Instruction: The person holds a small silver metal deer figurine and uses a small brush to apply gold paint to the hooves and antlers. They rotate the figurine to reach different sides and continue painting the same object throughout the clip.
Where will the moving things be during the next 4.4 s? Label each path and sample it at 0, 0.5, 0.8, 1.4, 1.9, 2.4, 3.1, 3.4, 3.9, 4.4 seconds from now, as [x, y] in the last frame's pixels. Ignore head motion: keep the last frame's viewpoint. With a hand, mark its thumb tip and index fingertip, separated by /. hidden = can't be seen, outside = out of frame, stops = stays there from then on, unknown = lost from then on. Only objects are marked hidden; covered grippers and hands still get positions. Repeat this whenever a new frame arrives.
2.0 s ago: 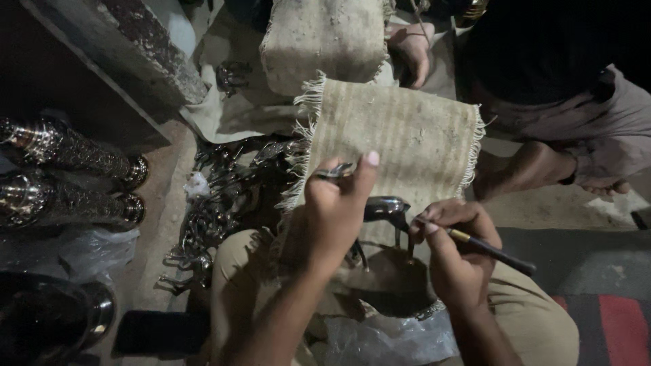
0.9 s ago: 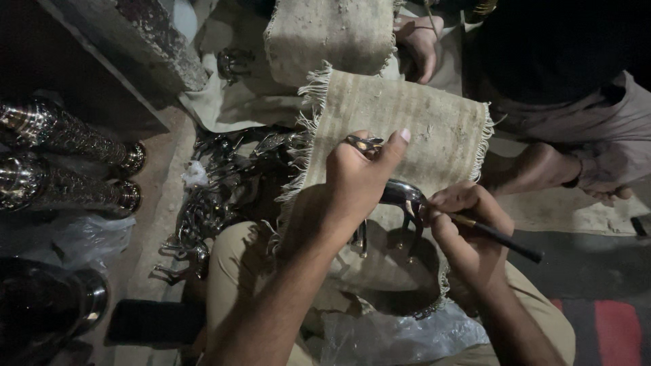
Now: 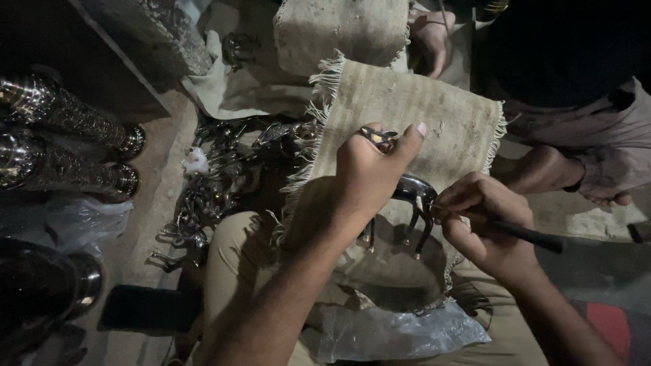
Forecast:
silver metal deer figurine: [407, 188] [406, 187] [406, 187] [406, 186] [406, 187] [407, 187] [385, 219] [394, 247] [399, 245] [404, 239]
thin black-handled brush tool: [500, 227] [501, 220] [500, 220] [501, 219] [497, 215] [494, 211] [484, 277] [478, 267] [475, 251] [471, 248]
left hand: [421, 130]/[400, 157] [418, 130]/[400, 157] [419, 131]/[399, 158] [419, 130]/[400, 158] [420, 130]/[398, 157] [418, 131]/[399, 158] [334, 228]/[358, 231] [362, 273]/[359, 240] [390, 306]/[381, 262] [390, 286]/[373, 274]
right hand: [448, 219]/[453, 215] [449, 216]/[450, 212] [446, 216]/[451, 212] [444, 226]/[448, 218] [451, 233]/[447, 220] [450, 235]/[447, 221] [447, 246]/[455, 241] [439, 236]/[447, 230] [437, 225]/[442, 222] [437, 226]/[439, 221]

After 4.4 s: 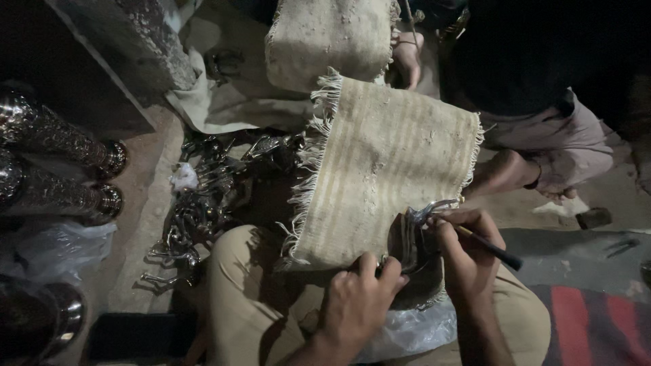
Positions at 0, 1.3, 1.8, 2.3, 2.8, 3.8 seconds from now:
silver metal deer figurine: [413, 239] [414, 239] [414, 239] [414, 239] [407, 233] [405, 229]
left hand: [405, 283]/[387, 274] [409, 281]/[388, 279] [410, 282]/[388, 278] [409, 282]/[389, 276] [394, 269]/[384, 250] [391, 269]/[387, 236]
right hand: [445, 224]/[447, 219] [438, 231]/[442, 226] [441, 235]/[442, 229] [440, 238]/[441, 232] [445, 236]/[449, 231] [429, 235]/[432, 229]

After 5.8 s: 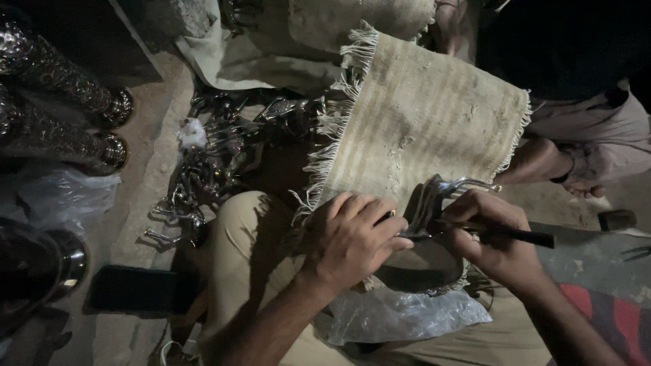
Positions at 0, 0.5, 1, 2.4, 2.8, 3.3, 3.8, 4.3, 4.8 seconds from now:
silver metal deer figurine: [426, 207] [426, 209] [426, 208] [400, 201] stops
thin black-handled brush tool: [498, 231] [498, 233] [499, 230] [470, 249] [469, 251] [466, 255] [464, 261] [459, 264] [457, 265]
left hand: [410, 248]/[398, 227] [409, 249]/[397, 229] [409, 250]/[397, 228] [377, 272]/[397, 164] [375, 271]/[398, 162] [383, 273]/[393, 161] [389, 274]/[390, 164] [394, 268]/[383, 162] [398, 263]/[379, 164]
right hand: [451, 234]/[456, 224] [452, 244]/[452, 233] [454, 246]/[455, 238] [432, 231]/[437, 228] [431, 232]/[436, 231] [428, 234]/[435, 235] [429, 241]/[437, 239] [424, 244]/[431, 242] [421, 248]/[424, 245]

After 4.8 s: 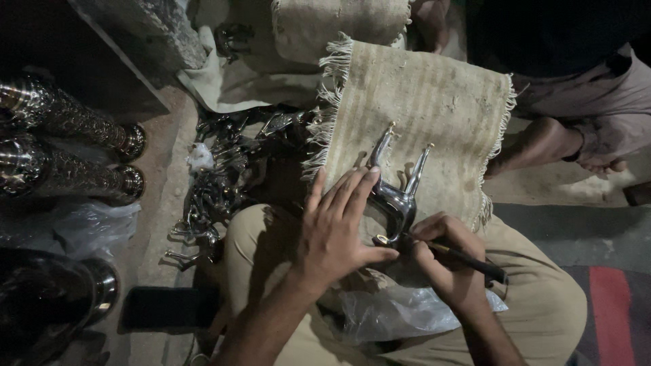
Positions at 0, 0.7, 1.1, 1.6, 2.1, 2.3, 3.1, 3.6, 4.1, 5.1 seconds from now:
silver metal deer figurine: [392, 201] [404, 241] [397, 232] [400, 231] [404, 227] [405, 226] [408, 230] [418, 231] [427, 233] [426, 230]
thin black-handled brush tool: [458, 257] [493, 278] [496, 223] [497, 240] [495, 239] [494, 240] [491, 237] [488, 258] [496, 231] [484, 235]
left hand: [399, 260]/[370, 168] [407, 266]/[386, 230] [394, 277]/[381, 213] [396, 276]/[391, 196] [397, 274]/[397, 195] [399, 274]/[396, 196] [402, 279]/[395, 200] [426, 278]/[395, 211] [422, 300]/[407, 219] [425, 296]/[408, 223]
right hand: [421, 244]/[424, 241] [464, 246]/[479, 244] [469, 194]/[481, 191] [456, 229]/[459, 224] [456, 229]/[458, 225] [453, 227]/[458, 225] [453, 229]/[459, 226] [458, 236]/[465, 229] [458, 210]/[467, 207] [453, 210]/[457, 208]

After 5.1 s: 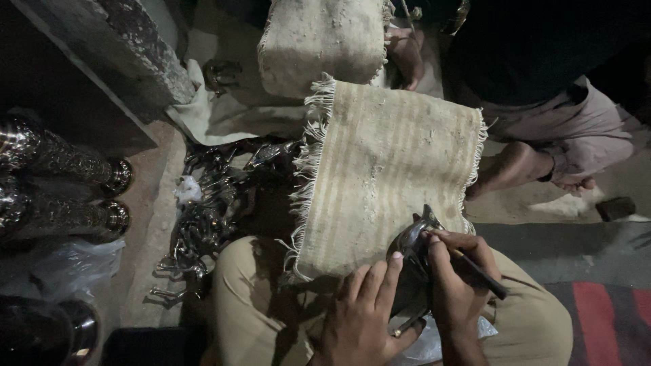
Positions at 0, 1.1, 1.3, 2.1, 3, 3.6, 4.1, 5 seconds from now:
silver metal deer figurine: [412, 261] [416, 260] [417, 260] [419, 259] [421, 259] [422, 257] [423, 266] [390, 290]
thin black-handled brush tool: [468, 264] [472, 254] [474, 254] [477, 248] [482, 238] [494, 237] [492, 315] [468, 316]
left hand: [415, 330]/[393, 255] [422, 329]/[394, 252] [424, 328]/[395, 252] [425, 323]/[395, 253] [425, 325]/[396, 254] [422, 323]/[396, 253] [419, 330]/[388, 254] [378, 322]/[384, 301]
right hand: [436, 241]/[441, 238] [435, 240]/[438, 234] [436, 241]/[436, 235] [439, 249]/[437, 241] [446, 255]/[448, 250] [461, 242]/[461, 236] [471, 305]/[476, 295] [432, 300]/[435, 289]

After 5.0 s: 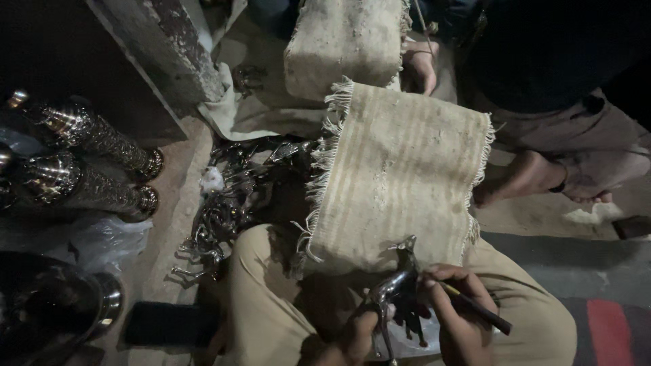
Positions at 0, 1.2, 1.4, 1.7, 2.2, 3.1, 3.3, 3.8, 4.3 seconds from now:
silver metal deer figurine: [395, 283] [396, 300] [396, 300] [397, 300] [398, 298] [396, 291] stops
thin black-handled brush tool: [467, 302] [458, 303] [457, 303] [458, 304] [458, 304] [462, 282] [463, 283] [464, 285] [467, 293]
left hand: [382, 312]/[389, 294] [383, 314]/[389, 290] [382, 314]/[388, 290] [383, 314]/[390, 291] [385, 312]/[392, 288] [394, 313]/[400, 290] [395, 314]/[403, 291] stops
right hand: [433, 286]/[437, 276] [423, 277]/[428, 274] [424, 279]/[427, 276] [424, 277]/[426, 276] [423, 279]/[425, 278] [431, 273]/[435, 268] [430, 272]/[434, 269] [430, 278]/[434, 275] [431, 282]/[434, 282]

